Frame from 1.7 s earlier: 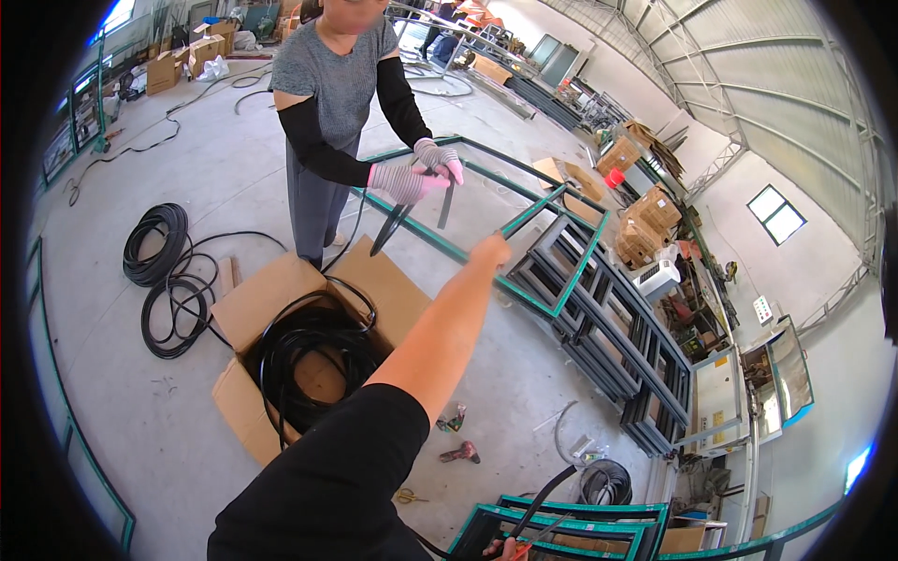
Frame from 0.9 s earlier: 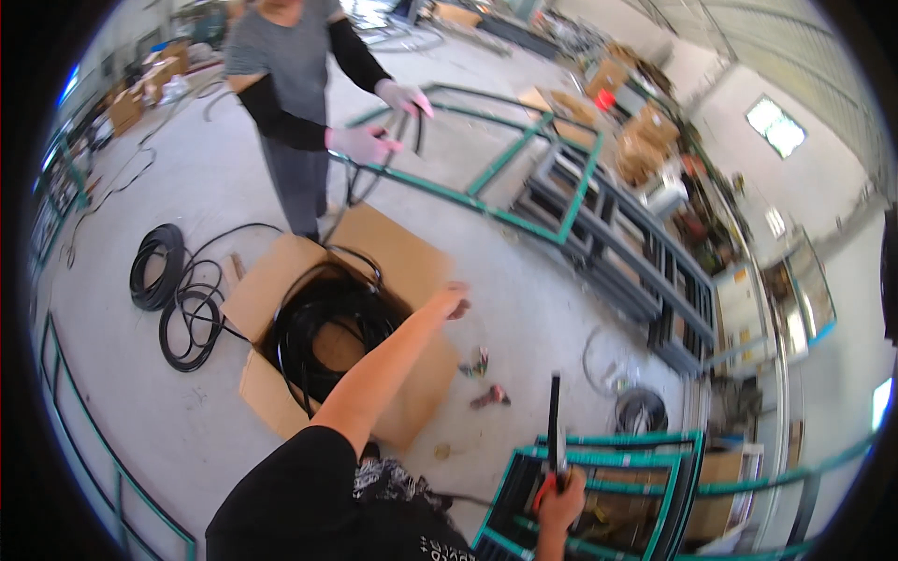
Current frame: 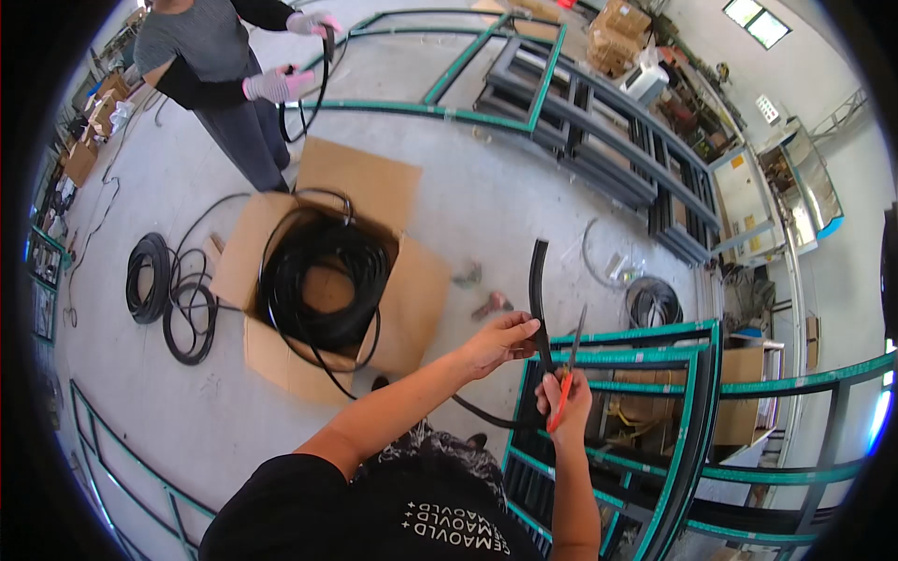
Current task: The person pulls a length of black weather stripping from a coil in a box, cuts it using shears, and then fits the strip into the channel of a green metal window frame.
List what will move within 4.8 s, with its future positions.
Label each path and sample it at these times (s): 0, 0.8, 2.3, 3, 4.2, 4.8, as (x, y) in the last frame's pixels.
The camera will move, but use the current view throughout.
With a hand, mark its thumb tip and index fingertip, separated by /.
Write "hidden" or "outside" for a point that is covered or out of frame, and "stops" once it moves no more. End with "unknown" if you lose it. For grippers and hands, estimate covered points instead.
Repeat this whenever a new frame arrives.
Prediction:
orange-handled shears: (567, 383) (581, 444) (387, 360) (377, 327) (433, 203) (427, 210)
long black weather stripping with coiled end: (542, 337) (608, 482) (378, 369) (373, 338) (430, 211) (417, 218)
left hand: (533, 323)/(537, 326) (612, 484)/(612, 491) (367, 359)/(373, 367) (360, 326)/(366, 332) (421, 207)/(426, 208) (415, 209)/(419, 211)
right hand: (548, 377)/(555, 380) (583, 445)/(590, 442) (438, 112)/(430, 105) (495, 33)/(493, 24) (432, 75)/(428, 77) (427, 126)/(418, 129)

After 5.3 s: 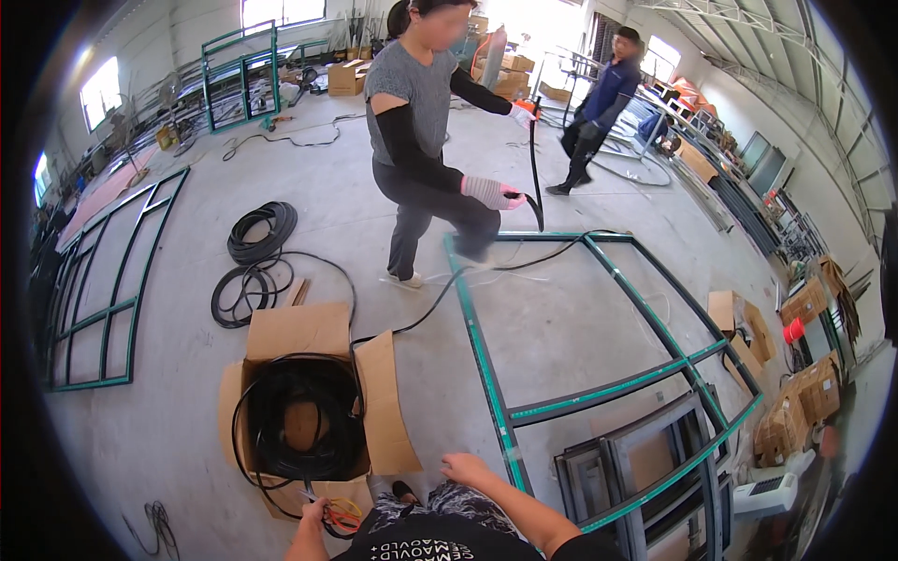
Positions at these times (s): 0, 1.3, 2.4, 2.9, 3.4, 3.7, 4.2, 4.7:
orange-handled shears: (331, 512) (378, 468) (389, 364) (506, 272) (538, 396) (573, 392) (661, 382) (680, 425)
long black weather stripping with coiled end: (316, 513) (357, 468) (337, 372) hidden hidden hidden hidden hidden
left hand: (328, 501)/(326, 506) (389, 481)/(384, 477) (346, 372)/(350, 383) (311, 286)/(307, 289) (448, 252)/(446, 258) (572, 269)/(569, 273) (659, 289)/(657, 295) (690, 324)/(687, 324)
right hand: (442, 471)/(445, 463) (649, 256)/(650, 257) (407, 369)/(400, 356) (506, 270)/(510, 270) (544, 391)/(540, 387) (578, 385)/(578, 387) (668, 374)/(664, 384) (684, 416)/(682, 427)

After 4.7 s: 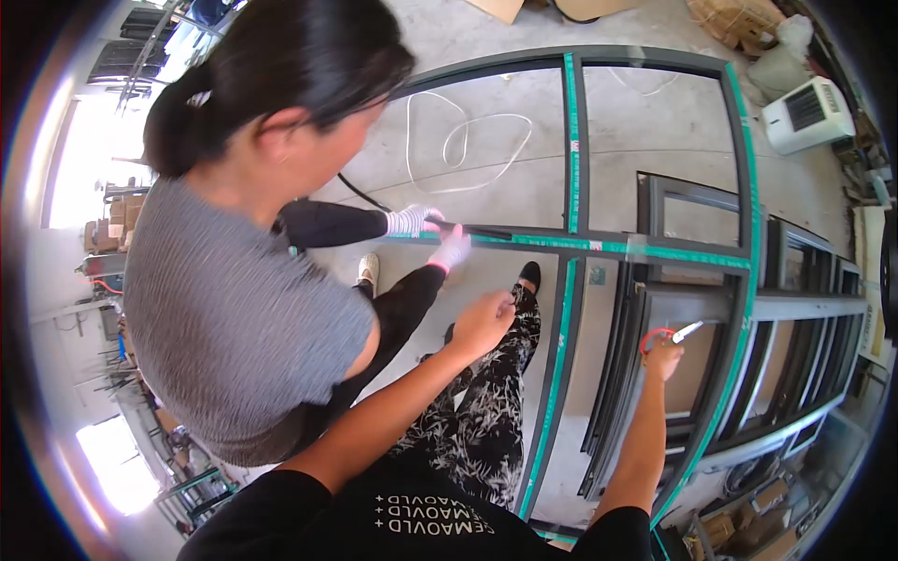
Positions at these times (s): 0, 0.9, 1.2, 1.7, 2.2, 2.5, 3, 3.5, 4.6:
cut length of black weather stripping: (393, 212) (492, 166) (501, 127) (481, 123) (414, 132) (388, 173) (380, 206) (418, 180) (432, 184)
left hand: (509, 309)/(504, 302) (528, 211)/(518, 202) (537, 78)/(537, 88) (479, 173)/(486, 174) (427, 163)/(440, 171) (377, 201)/(386, 209) (366, 231)/(373, 242) (489, 236)/(489, 225) (502, 246)/(499, 248)
right hand: (661, 335)/(672, 347) (514, 257)/(531, 240) (474, 190)/(478, 186) (487, 99)/(474, 111) (450, 159)/(445, 172) (490, 225)/(488, 216) (502, 243)/(497, 237) (510, 246)/(505, 236) (553, 262)/(553, 248)

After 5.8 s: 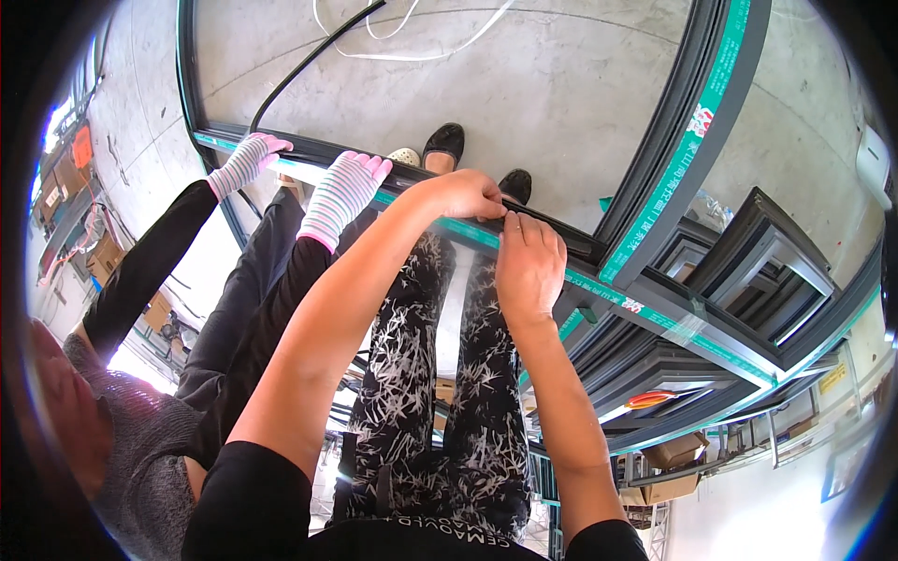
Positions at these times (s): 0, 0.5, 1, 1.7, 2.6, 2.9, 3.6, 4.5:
cut length of black weather stripping: (393, 171) (422, 255) (584, 231) (284, 116) (361, 117) (360, 134) (351, 142) (339, 151)
left hand: (500, 215)/(493, 213) (813, 415)/(815, 381) (500, 282)/(526, 300) (120, 67)/(134, 76) (505, 211)/(506, 184) (516, 224)/(518, 203) (506, 219)/(506, 210) (496, 251)/(508, 213)
right hand: (508, 238)/(516, 214) (503, 192)/(510, 170) unknown

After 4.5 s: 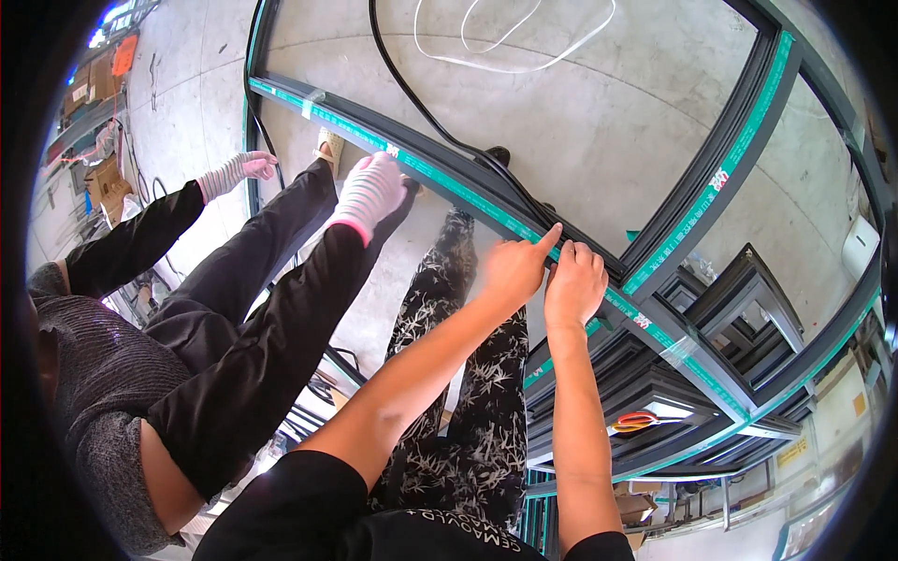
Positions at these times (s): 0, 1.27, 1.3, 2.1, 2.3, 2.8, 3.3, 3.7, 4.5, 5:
cut length of black weather stripping: (438, 128) (455, 138) (456, 137) (489, 264) stops
left hand: (535, 257)/(553, 226) (546, 265)/(550, 238) (550, 269)/(553, 243) unknown
right hand: (566, 258)/(572, 245) (627, 429)/(637, 422) (632, 431)/(642, 425) (627, 416)/(645, 412) stops

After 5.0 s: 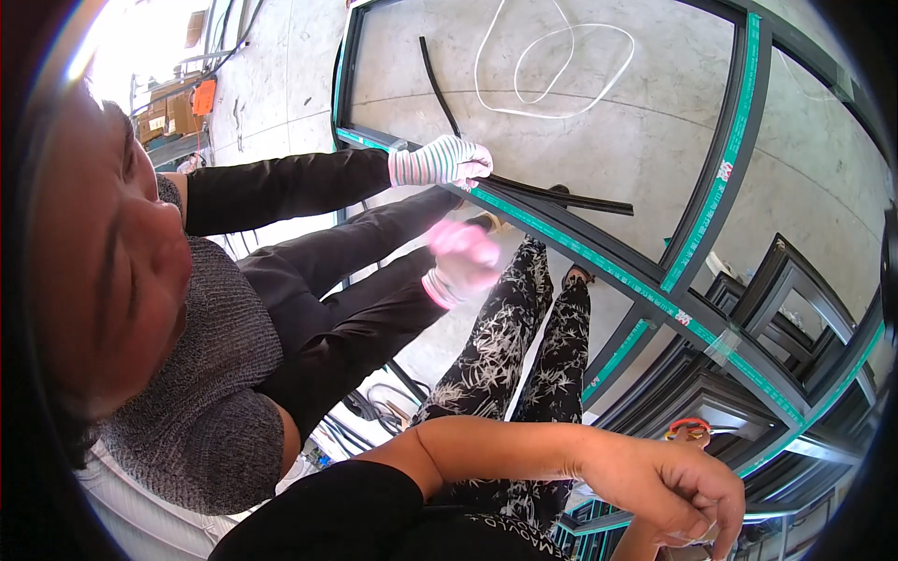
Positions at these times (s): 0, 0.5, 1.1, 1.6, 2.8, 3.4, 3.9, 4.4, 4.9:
orange-handled shears: (696, 429) (696, 429) (695, 428) (700, 419) (543, 440) (395, 449) (447, 481) (459, 501) (505, 498)
left hand: (698, 534)/(723, 547) (700, 510)/(723, 517) (668, 511)/(681, 515) (602, 527)/(615, 529) (498, 515)/(504, 516) (397, 508)/(399, 503) (440, 513)/(445, 509) (485, 510)/(489, 505) (461, 479)/(462, 474)

